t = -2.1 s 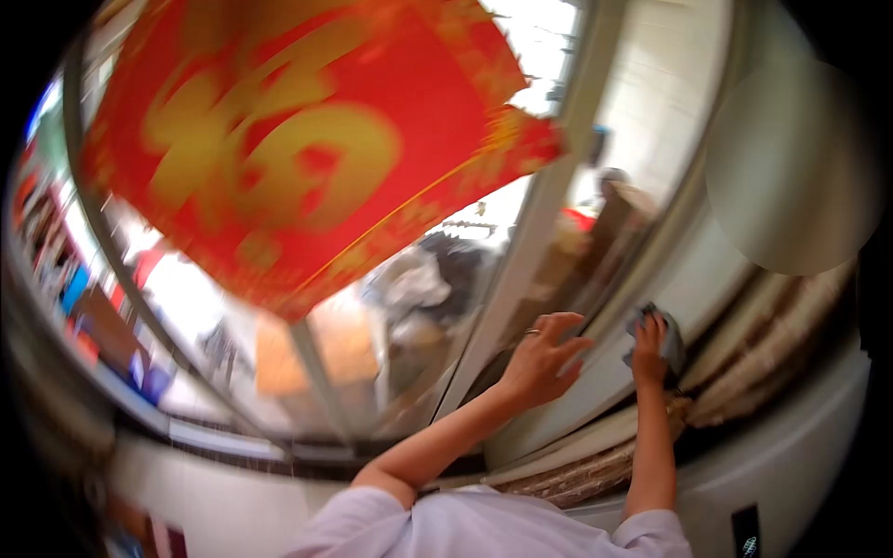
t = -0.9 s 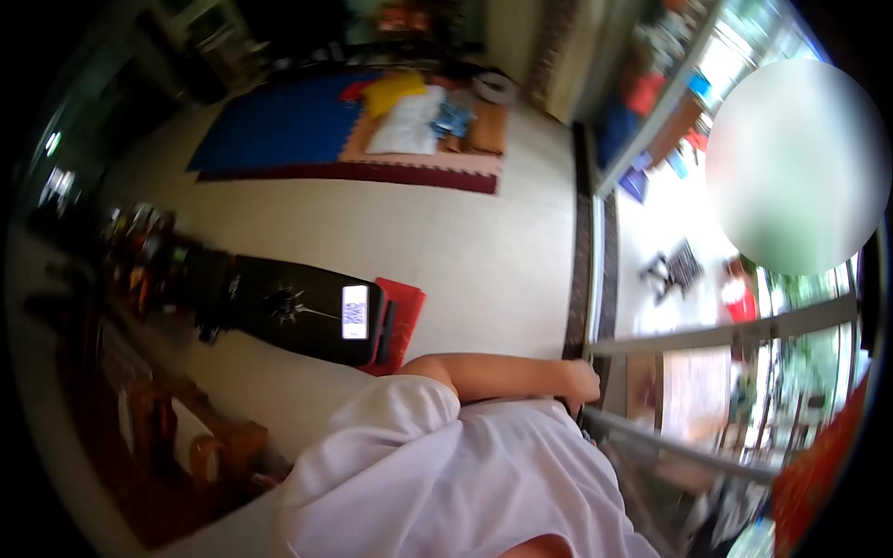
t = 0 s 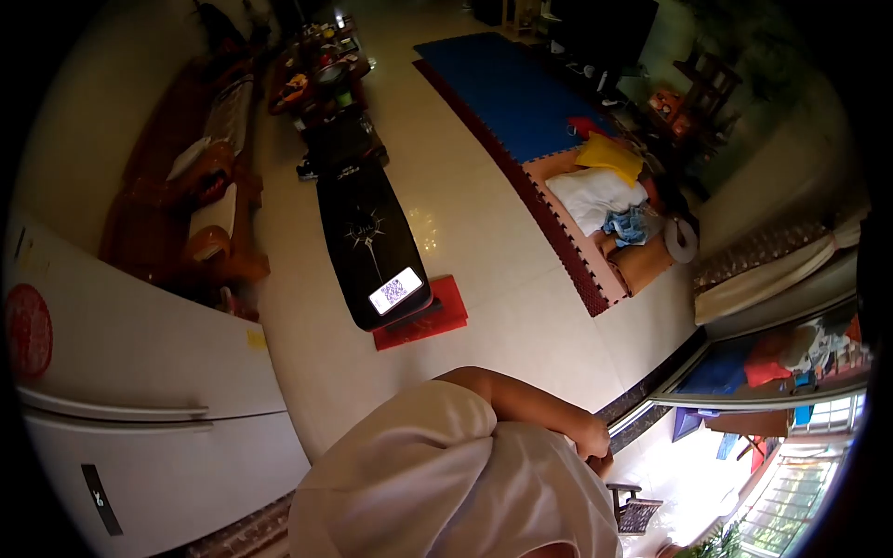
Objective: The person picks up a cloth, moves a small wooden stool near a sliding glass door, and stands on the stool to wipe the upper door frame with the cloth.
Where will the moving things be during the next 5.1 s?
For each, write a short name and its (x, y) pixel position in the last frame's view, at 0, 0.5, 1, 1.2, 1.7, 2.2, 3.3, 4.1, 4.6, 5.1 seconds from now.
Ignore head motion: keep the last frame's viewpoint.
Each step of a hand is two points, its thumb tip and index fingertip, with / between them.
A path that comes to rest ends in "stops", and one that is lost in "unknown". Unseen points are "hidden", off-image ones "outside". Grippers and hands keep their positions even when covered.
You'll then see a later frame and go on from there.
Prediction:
gray-blue cleaning cloth: hidden (586, 342) (557, 145) (543, 105) (455, 24) (437, 3) outside outside outside outside
left hand: (575, 457)/(585, 450) (589, 325)/(605, 313) (546, 143)/(548, 126) (512, 104)/(515, 96) (423, 73)/(419, 72) (395, 32)/(394, 31) outside outside outside outside
right hand: (597, 444)/(595, 449) (597, 314)/(589, 312) (569, 136)/(565, 138) (546, 100)/(543, 101) (458, 22)/(455, 21) outside outside outside outside outside

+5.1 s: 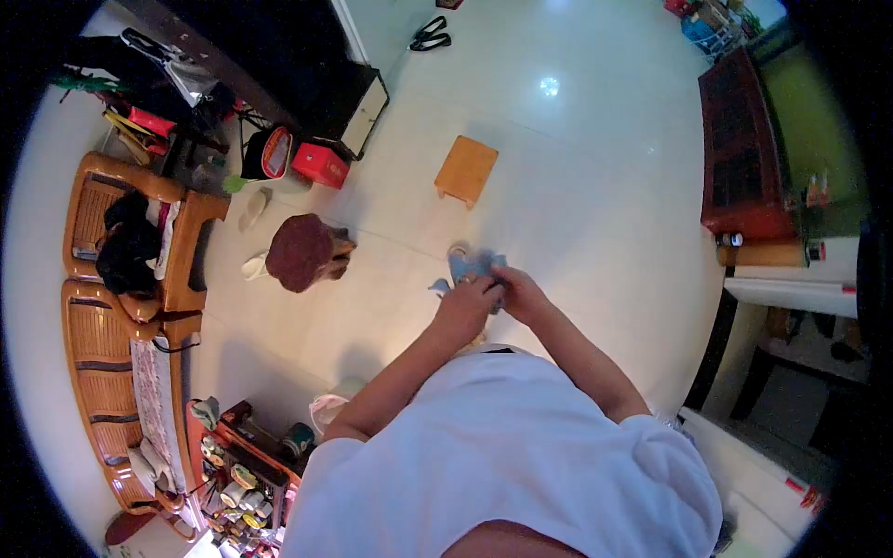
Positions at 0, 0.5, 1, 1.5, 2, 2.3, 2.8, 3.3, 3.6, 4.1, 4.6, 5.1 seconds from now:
gray-blue cleaning cloth: (474, 275) (477, 214) (488, 224) (485, 234) (510, 384) (507, 449) outside outside outside outside outside outside
small wooden stool: (466, 169) (466, 169) (469, 172) (461, 173) (460, 191) (407, 314) (339, 557) outside outside outside outside outside
left hand: (488, 306)/(497, 288) (472, 219)/(478, 226) (484, 230)/(498, 228) (480, 244)/(491, 239) (509, 390)/(510, 379) (509, 456)/(507, 450) outside (473, 547)/(473, 540) outside outside outside outside
right hand: (502, 262)/(483, 266) (475, 192)/(472, 199) (480, 180)/(485, 184) (463, 170)/(469, 168) (466, 186)/(456, 176) (410, 312)/(394, 299) outside/(322, 550) outside outside outside outside outside

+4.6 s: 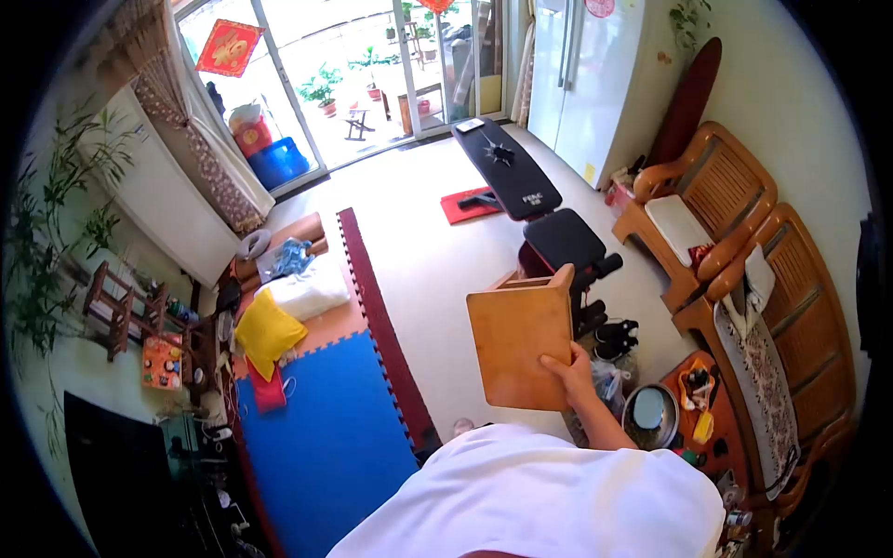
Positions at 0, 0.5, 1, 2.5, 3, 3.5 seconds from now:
gray-blue cleaning cloth: (393, 430) (350, 268) hidden (430, 87) (465, 86) (476, 101)
small wooden stool: (522, 345) (453, 176) (403, 100) (479, 63) (496, 83) (504, 112)
left hand: (367, 486)/(371, 487) (339, 268)/(343, 268) (320, 254)/(323, 260) (428, 84)/(430, 88) (463, 83)/(467, 89) (473, 98)/(477, 104)
right hand: (546, 360)/(554, 343) (471, 190)/(480, 188) (417, 112)/(423, 112) (483, 63)/(487, 72) (500, 82)/(501, 89) (504, 111)/(506, 117)

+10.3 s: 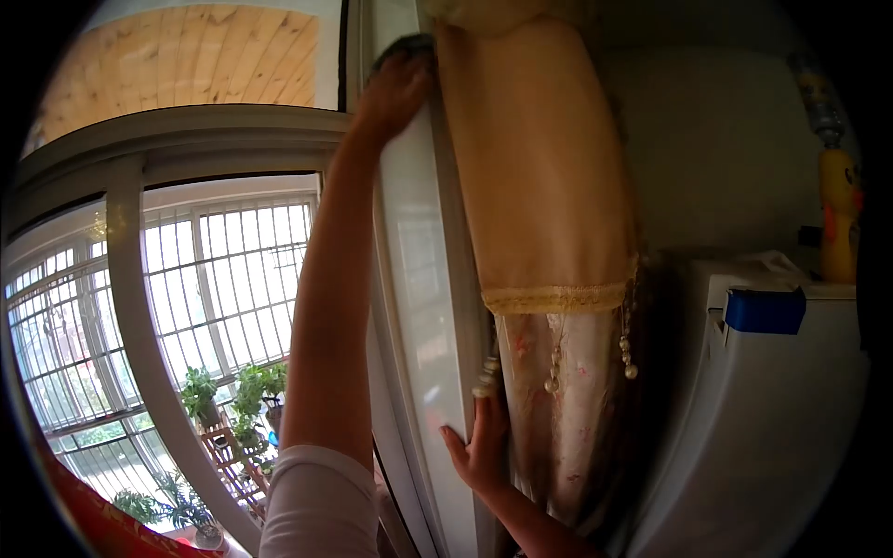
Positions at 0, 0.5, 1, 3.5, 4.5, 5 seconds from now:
gray-blue cleaning cloth: (406, 53) (418, 101) (399, 8) hidden (366, 59) (357, 2)
left hand: (431, 83)/(430, 60) (419, 138)/(437, 106) (430, 28)/(424, 18) unknown

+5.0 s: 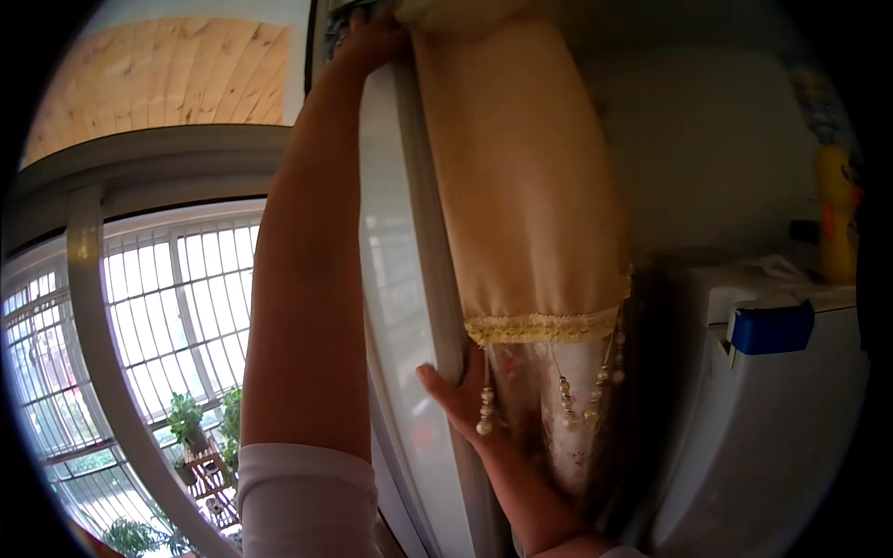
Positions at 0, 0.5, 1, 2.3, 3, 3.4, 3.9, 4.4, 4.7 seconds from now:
gray-blue cleaning cloth: (354, 20) (362, 53) (375, 38) (392, 200) (371, 70) (394, 156) (369, 135) (283, 132) (245, 129)
beige curtain with beaded tassels: (544, 314) (544, 314) (544, 314) (544, 314) (599, 300) (566, 308) (541, 318) stops
left hand: (394, 35)/(387, 14) (388, 77)/(382, 63) (416, 57)/(406, 34) (451, 259)/(452, 215) (437, 88)/(426, 64) (441, 180)/(429, 140) (395, 156)/(364, 132) (334, 149)/(305, 124) (262, 149)/(256, 134)
right hand: (422, 370)/(453, 329) (423, 368)/(465, 313) (423, 369)/(461, 315) (437, 358)/(488, 299) (594, 303)/(547, 271) (469, 334)/(498, 301) (409, 368)/(457, 310) (410, 366)/(463, 305) (410, 366)/(462, 304)

